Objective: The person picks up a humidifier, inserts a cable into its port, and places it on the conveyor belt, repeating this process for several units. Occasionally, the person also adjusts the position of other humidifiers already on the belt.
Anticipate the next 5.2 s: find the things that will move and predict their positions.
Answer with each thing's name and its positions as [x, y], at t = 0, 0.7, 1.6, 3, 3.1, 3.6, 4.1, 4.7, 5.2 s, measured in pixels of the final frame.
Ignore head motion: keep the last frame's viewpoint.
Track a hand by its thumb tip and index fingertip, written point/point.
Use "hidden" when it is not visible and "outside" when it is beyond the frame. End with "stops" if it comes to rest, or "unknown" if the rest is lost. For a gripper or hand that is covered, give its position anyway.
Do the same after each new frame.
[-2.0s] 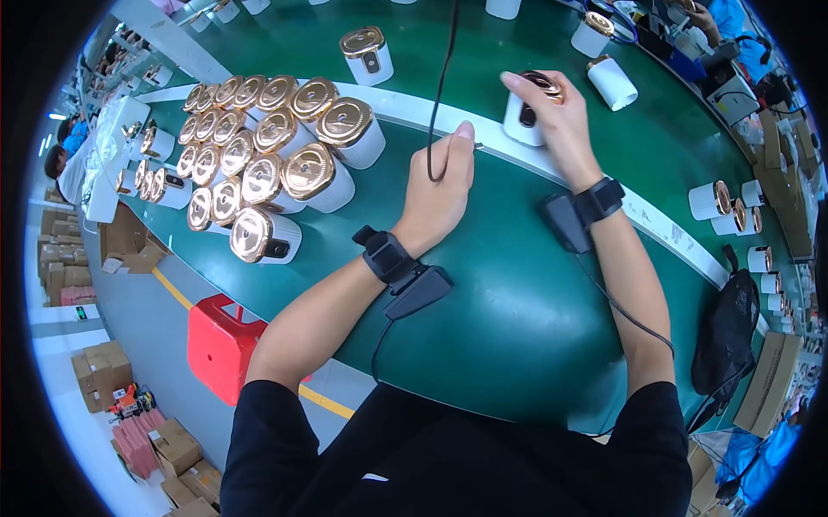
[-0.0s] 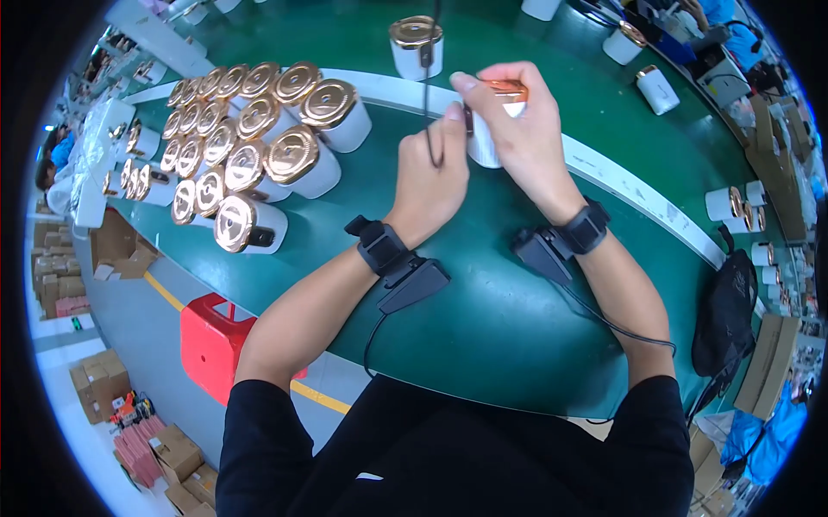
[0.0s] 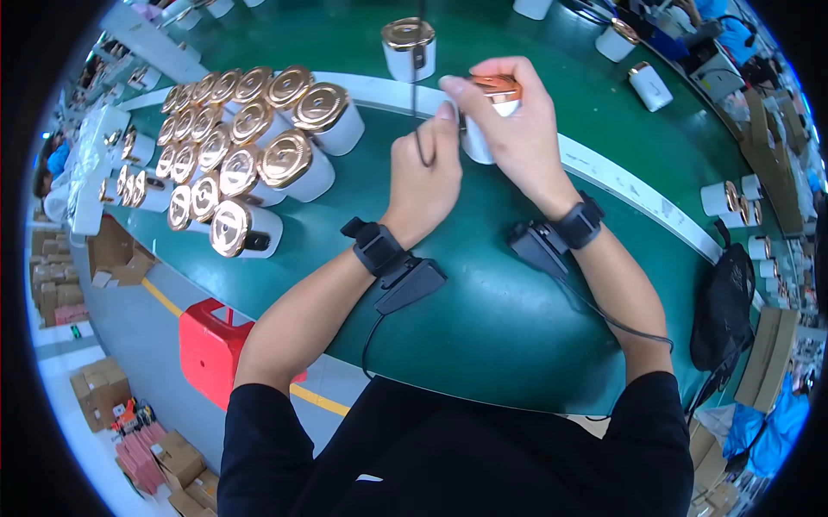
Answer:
black charging cable: [415, 119] [406, 95] [381, 108] [384, 125] [364, 135] [419, 149] [442, 139] [413, 108] [417, 114]
white humidifier with gold lid: [489, 118] [658, 107] [658, 107] [658, 107] [658, 107] [658, 107] [658, 107] [658, 107] [709, 172]
white humidifier with gold lid: [648, 87] [648, 87] [714, 163] [676, 36] [600, 62] [520, 138] [512, 145] [727, 190] [737, 208]
left hand: [448, 113]/[452, 154] [434, 99]/[436, 151] [437, 107]/[430, 155] [446, 116]/[448, 172] [452, 116]/[456, 177] [491, 142]/[499, 166] [484, 145]/[492, 177] [465, 123]/[453, 175] [466, 126]/[454, 178]
right hand: [457, 87]/[485, 80] [652, 77]/[668, 67] [699, 140]/[718, 135] [662, 57]/[651, 37] [589, 104]/[575, 63] [536, 176]/[514, 117] [516, 180]/[516, 117] [715, 181]/[741, 184] [683, 183]/[703, 151]

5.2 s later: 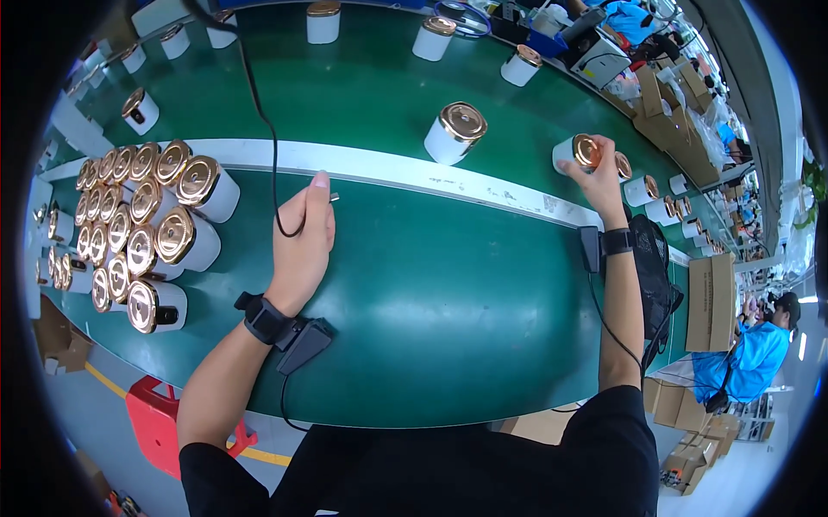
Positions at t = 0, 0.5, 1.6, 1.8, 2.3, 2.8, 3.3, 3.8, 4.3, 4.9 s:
black charging cable: [274, 174] [280, 177] [309, 188] [308, 187] [287, 179] [266, 191] [280, 200] [323, 198] [283, 198] [260, 199]
white humidifier with gold lid: [576, 155] [587, 178] stops
white humidifier with gold lid: [454, 133] [447, 118] [337, 189] [334, 192] [581, 137] [573, 145] [555, 161] stops
white humidifier with gold lid: [520, 66] [520, 66] [520, 66] [520, 66] [520, 66] [558, 86] [362, 182] [306, 215] [467, 141] [549, 149]
white humidifier with gold lid: [433, 37] [433, 37] [433, 37] [433, 37] [433, 37] [433, 37] [433, 37] [433, 37] [433, 37] [541, 73]
left hand: [318, 176]/[317, 227] [321, 176]/[321, 227] [318, 184]/[337, 213] [319, 183]/[337, 209] [316, 175]/[324, 217] [318, 180]/[322, 223] [331, 188]/[332, 234] [339, 199]/[351, 230] [324, 191]/[336, 226] [323, 196]/[322, 235]
right hand: [562, 171]/[581, 135] [429, 124]/[436, 99] [323, 182]/[352, 141] [329, 174]/[346, 146] [571, 117]/[595, 123] [559, 72]/[579, 78] [396, 159]/[403, 139] [357, 187]/[371, 159] [476, 126]/[513, 112] [528, 67]/[549, 69]

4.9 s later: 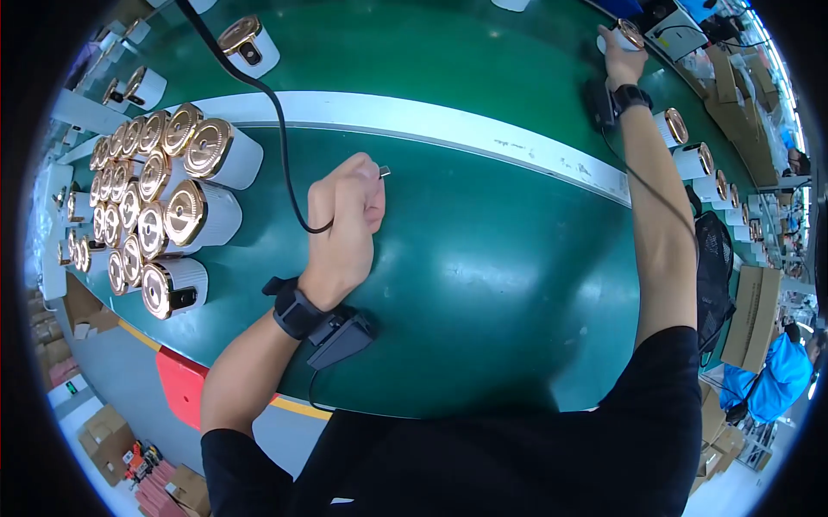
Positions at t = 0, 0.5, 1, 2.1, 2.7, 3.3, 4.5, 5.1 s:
black charging cable: [286, 165] [323, 179] [366, 175] [349, 147] [352, 167] [334, 156] [349, 158] [347, 148]
white humidifier with gold lid: [621, 39] [416, 157] [399, 175] [701, 182] stops
white humidifier with gold lid: [511, 4] [511, 4] [511, 4] [551, 16] [408, 158] [405, 173] [394, 204] [457, 216]
left hand: [366, 161]/[364, 208] [372, 171]/[375, 214] [389, 174]/[398, 203] [382, 152]/[388, 202] [399, 164]/[409, 192] [386, 155]/[403, 197] [396, 170]/[420, 198] [401, 167]/[399, 214]
right hand: [604, 29]/[625, 35] [407, 151]/[419, 104] [400, 163]/[428, 102] [541, 8]/[538, 8] [408, 136]/[419, 101] [407, 135]/[419, 95] [401, 184]/[438, 103] [420, 203]/[454, 130]

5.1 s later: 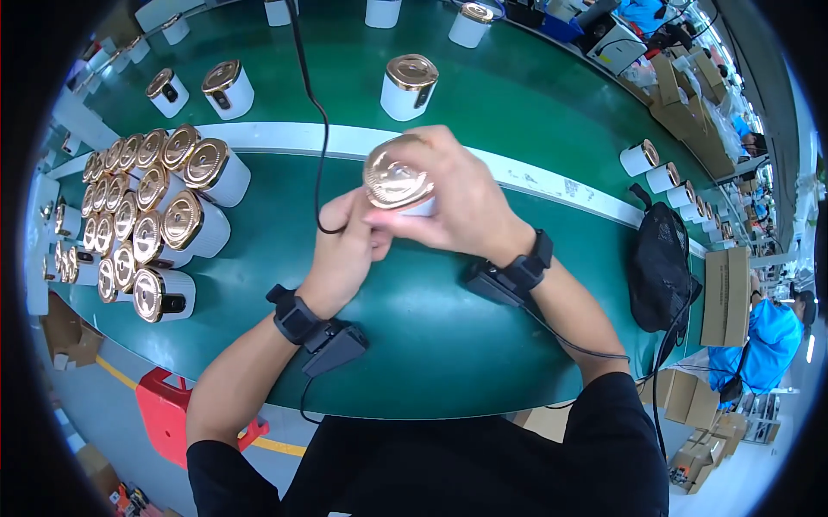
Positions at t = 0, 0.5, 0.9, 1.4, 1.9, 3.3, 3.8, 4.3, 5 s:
black charging cable: [321, 165] [287, 156] [285, 162] [314, 171] [321, 170] [315, 177] [330, 170] [334, 173] [260, 178]
white humidifier with gold lid: [401, 181] [603, 135] [585, 148] [585, 148] [585, 148] [585, 148] [585, 148] [585, 148] hidden
white humidifier with gold lid: [409, 87] [409, 87] [413, 96] [349, 156] [354, 165] [601, 142] stops
white humidifier with gold lid: [470, 25] [470, 25] [470, 25] [470, 25] [470, 25] [360, 164] [354, 172] [363, 178] [506, 108]
left hand: [366, 180]/[365, 221] [335, 152]/[332, 203] [338, 162]/[335, 205] [346, 174]/[360, 209] [349, 179]/[358, 205] [349, 171]/[352, 221] [353, 179]/[365, 211] [352, 177]/[363, 207] [328, 170]/[340, 214]
right hand: [382, 207]/[405, 142] [600, 113]/[625, 117] [399, 111]/[407, 73] [349, 140]/[372, 107] [343, 150]/[382, 115] [371, 159]/[374, 129] [369, 157]/[373, 125] [374, 157]/[376, 131] [487, 108]/[518, 84]

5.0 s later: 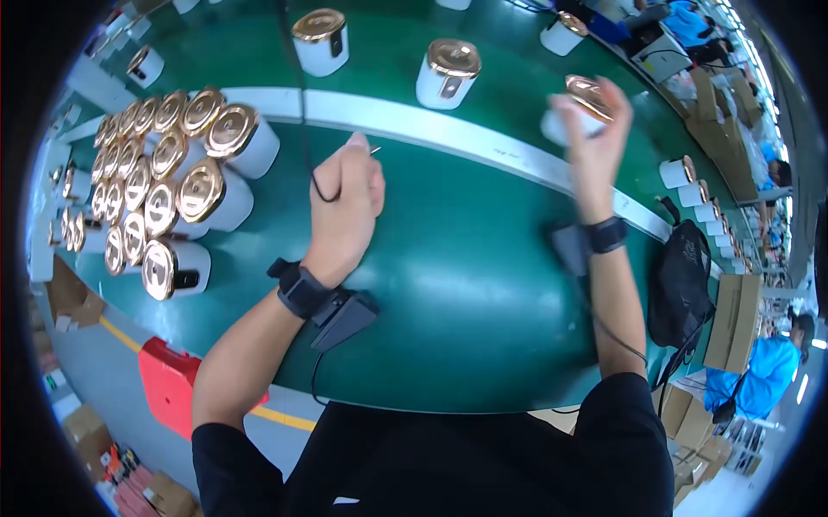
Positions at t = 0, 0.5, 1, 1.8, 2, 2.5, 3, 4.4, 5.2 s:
black charging cable: [307, 142] [340, 130] [348, 153] [380, 158] [383, 161] [385, 168] [387, 168] [368, 158] [395, 162]
white humidifier with gold lid: [577, 111] [668, 168] stops
white humidifier with gold lid: [563, 34] [594, 46] [474, 150] [467, 168] [459, 171] [455, 177] [470, 182] [693, 194] [693, 194]
white humidifier with gold lid: [448, 74] [448, 74] [448, 74] [448, 74] [448, 74] [448, 74] [448, 74] [487, 164] [458, 181]
left hand: [383, 143]/[390, 192] [401, 138]/[388, 188] [413, 155]/[396, 205] [423, 166]/[410, 218] [422, 171]/[424, 208] [424, 169]/[420, 208] [429, 170]/[422, 209] [434, 165]/[417, 213] [425, 170]/[420, 212]
right hand: [551, 105]/[584, 87] [584, 40]/[613, 40] [450, 152]/[461, 121] [450, 167]/[467, 123] [447, 161]/[460, 126] [455, 151]/[452, 137] [458, 154]/[455, 145] [480, 146]/[480, 121] [444, 147]/[454, 131]

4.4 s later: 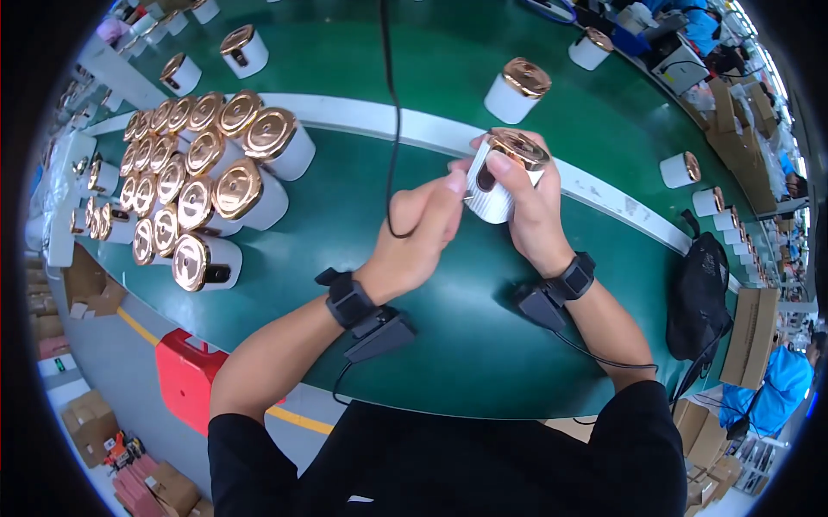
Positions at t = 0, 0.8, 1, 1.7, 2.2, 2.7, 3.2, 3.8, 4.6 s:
black charging cable: [392, 168] [417, 172] [423, 168] [416, 168] [376, 148] [388, 156] [383, 164] [397, 161] [363, 166]
white humidifier with gold lid: [505, 174] [476, 191] [471, 193] [488, 191] [676, 169] [688, 181] stops
white humidifier with gold lid: [516, 90] [516, 90] [516, 90] [516, 90] [516, 90] [590, 125] [476, 161] [468, 175] [594, 141]
left hand: [454, 175]/[439, 221] [446, 180]/[441, 221] [445, 179]/[441, 221] [448, 177]/[446, 215] [436, 158]/[427, 209] [444, 163]/[434, 212] [438, 157]/[434, 215] [435, 162]/[439, 213] [417, 164]/[413, 212]
right hand: [498, 157]/[497, 133] [464, 158]/[473, 143] [466, 157]/[469, 146] [473, 168]/[497, 137] [677, 153]/[701, 166] [562, 109]/[584, 97] [489, 130]/[496, 101] [453, 160]/[475, 119] [586, 121]/[610, 117]

